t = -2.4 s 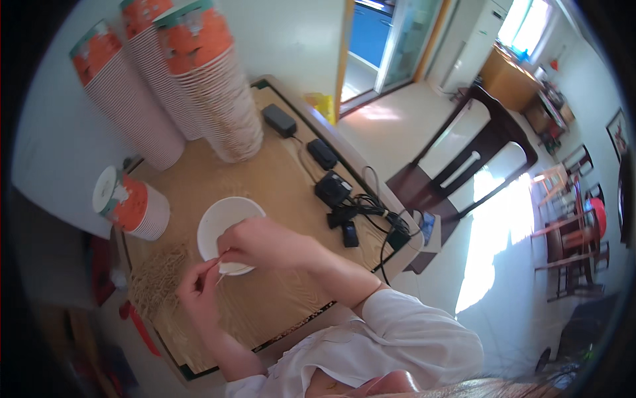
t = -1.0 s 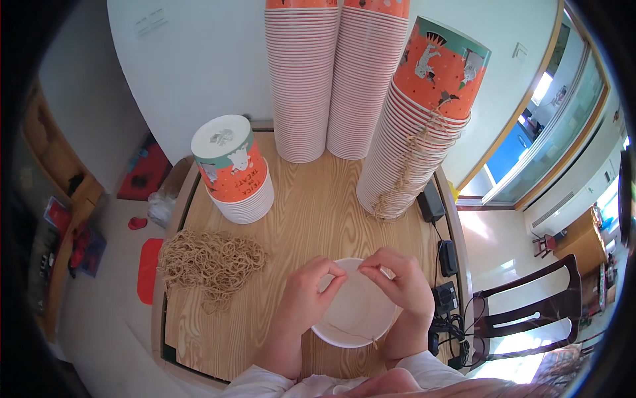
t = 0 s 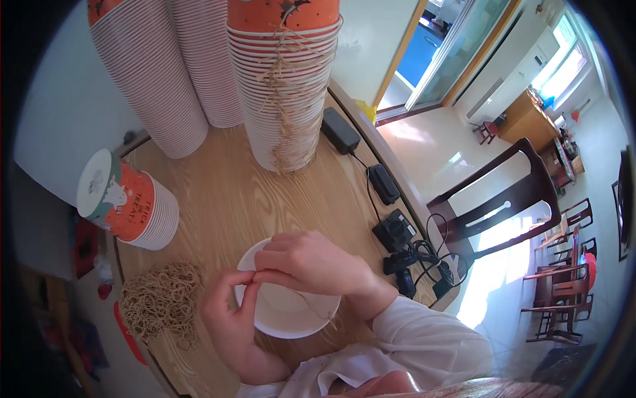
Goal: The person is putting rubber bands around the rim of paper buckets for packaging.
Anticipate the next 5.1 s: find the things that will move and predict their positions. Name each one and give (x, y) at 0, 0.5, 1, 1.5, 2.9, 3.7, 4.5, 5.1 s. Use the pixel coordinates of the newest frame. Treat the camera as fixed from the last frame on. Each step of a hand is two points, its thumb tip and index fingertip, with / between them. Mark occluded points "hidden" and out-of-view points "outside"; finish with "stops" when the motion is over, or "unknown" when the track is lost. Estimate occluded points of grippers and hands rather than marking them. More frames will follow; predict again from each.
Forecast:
orange paper bucket with white interior: (288, 293) (288, 293) (288, 293) (288, 293) (247, 292) (245, 296) (243, 297) (240, 299)
piece of tan twine: (303, 298) (291, 298) (279, 302) (279, 301) (226, 278) (223, 263) stops
left hand: (253, 286)/(244, 277) (260, 283)/(248, 276) (257, 281)/(250, 280) (262, 281)/(254, 276) (231, 273)/(223, 270) (232, 268)/(222, 277) (236, 267)/(225, 276) (237, 266)/(226, 269)
right hand: (262, 279)/(267, 270) (262, 283)/(265, 275) (265, 276)/(270, 270) (268, 274)/(270, 267) (271, 259)/(252, 241) stops

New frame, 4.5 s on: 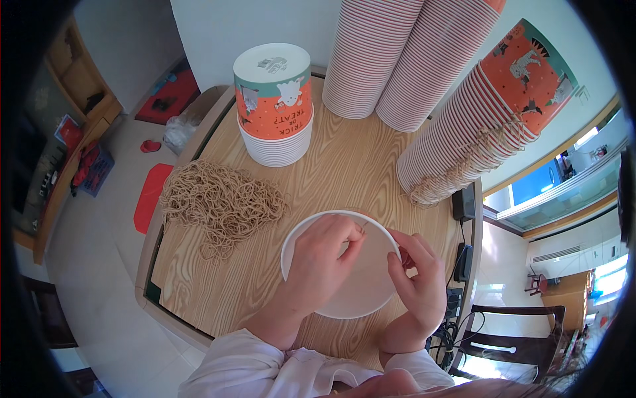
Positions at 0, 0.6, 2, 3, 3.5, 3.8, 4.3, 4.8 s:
piece of tan twine: (362, 229) (361, 227) (368, 237) (326, 296) (368, 273) (373, 274) (380, 275) (379, 247)
left hand: (360, 239)/(352, 239) (362, 239)/(358, 235) (361, 241)/(361, 230) (353, 242)/(354, 235) (370, 256)/(372, 249) (375, 257)/(376, 248) (384, 261)/(382, 253) (371, 248)/(367, 242)
right hand: (392, 257)/(391, 233) (392, 257)/(390, 233) (392, 257)/(390, 228) (388, 258)/(395, 234) (384, 259)/(390, 252) (391, 254)/(395, 252) (395, 252)/(397, 254) (390, 251)/(393, 236)

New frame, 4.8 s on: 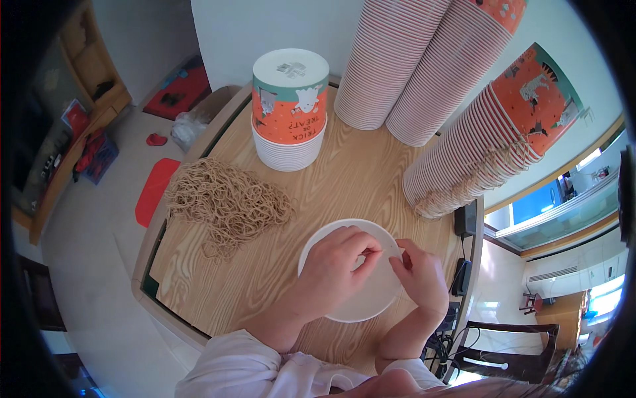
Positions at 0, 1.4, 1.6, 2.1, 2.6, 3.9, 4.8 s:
orange paper bucket with white interior: (351, 271) (345, 267) (343, 260) (336, 260) (336, 259) (333, 256) (333, 264)
piece of tan twine: (385, 256) (327, 230) (305, 259) (302, 255) (305, 250) (302, 250) (301, 274)

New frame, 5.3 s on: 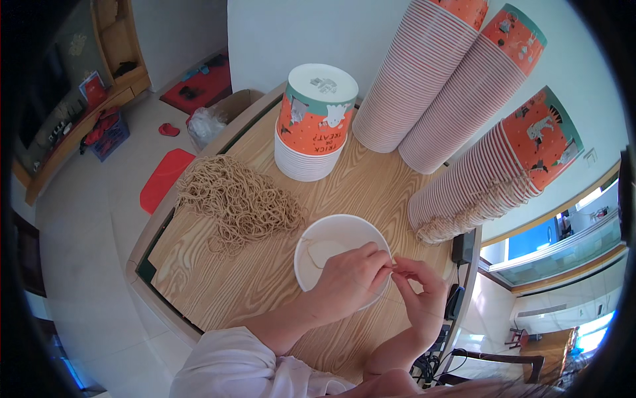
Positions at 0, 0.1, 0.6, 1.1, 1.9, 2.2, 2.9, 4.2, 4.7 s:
orange paper bucket with white interior: (343, 262) (343, 263) (343, 263) (343, 263) (345, 247) (357, 241) (353, 248) (351, 254) (351, 256)
piece of tan twine: (314, 261) (316, 258) (325, 249) (326, 256) (319, 252) (333, 249) (327, 254) (323, 256) (322, 257)
left hand: (388, 272)/(386, 267) (388, 273)/(386, 268) (387, 273)/(385, 268) (392, 276)/(393, 270) (383, 269)/(382, 263) (380, 279)/(379, 275) (374, 288)/(373, 284) (369, 291)/(372, 288) (367, 292)/(371, 289)
right hand: (395, 276)/(400, 259) (394, 277)/(398, 264) (393, 277)/(398, 268) (403, 268)/(401, 273) (397, 268)/(401, 252) (409, 262)/(412, 248) (407, 264)/(410, 251) stops

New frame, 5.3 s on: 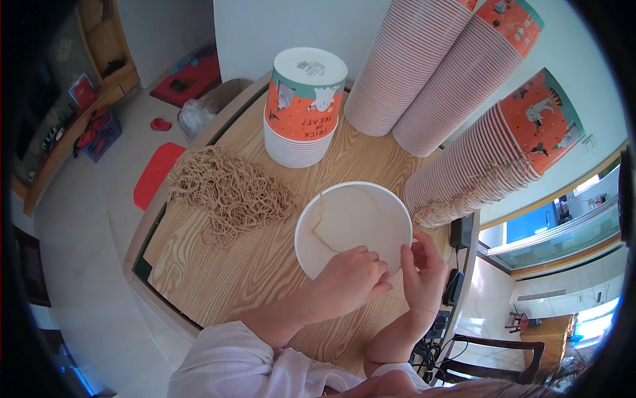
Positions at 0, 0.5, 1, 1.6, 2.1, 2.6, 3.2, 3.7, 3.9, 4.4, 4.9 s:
orange paper bucket with white interior: (353, 234) (363, 224) (347, 234) (344, 238) (355, 269) (348, 281) (345, 297) (344, 310) (343, 310) (345, 311) (344, 316)
piece of tan twine: (322, 240) (331, 233) (315, 216) (313, 233) (350, 304) (341, 301) (321, 300) (325, 288) stops
left hand: (383, 284)/(378, 279) (385, 283)/(393, 268) (375, 251)/(381, 223) (367, 250)/(383, 221) (392, 272)/(402, 228) (383, 265)/(380, 232) (362, 257)/(363, 238) (369, 263)/(361, 261) (369, 257)/(367, 262) (365, 267)/(365, 270) (361, 262)/(361, 267)
right hand: (406, 248)/(410, 232) (413, 245)/(422, 226) (380, 261)/(390, 242) (383, 255)/(390, 244) (397, 238)/(398, 233) (384, 239)/(383, 236) (376, 242)/(377, 237) (374, 245)/(372, 235) (373, 247)/(371, 230) (368, 265)/(361, 249) (363, 262)/(359, 250)

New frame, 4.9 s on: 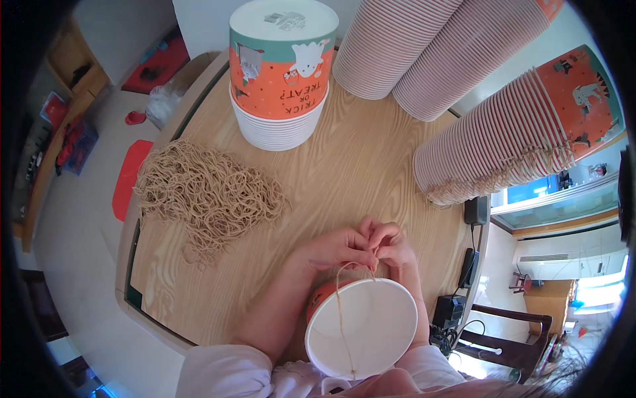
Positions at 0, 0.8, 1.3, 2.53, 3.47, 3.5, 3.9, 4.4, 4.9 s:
piece of tan twine: (338, 297) (330, 298) (333, 300) (360, 326) (351, 317) stops
left hand: (373, 262)/(372, 266) (372, 261)/(369, 264) (334, 265)/(353, 271) (380, 253)/(382, 258) (379, 246)/(379, 257) (378, 246)/(378, 256) (378, 247)/(378, 258) (375, 242)/(375, 252) (372, 237)/(374, 245)
right hand: (374, 261)/(369, 246) (386, 244)/(381, 251) (388, 248)/(382, 253) (392, 243)/(385, 235) (389, 232)/(384, 226) (394, 229)/(387, 223) (381, 237)/(372, 228) (377, 235)/(374, 231) (390, 224)/(383, 215)

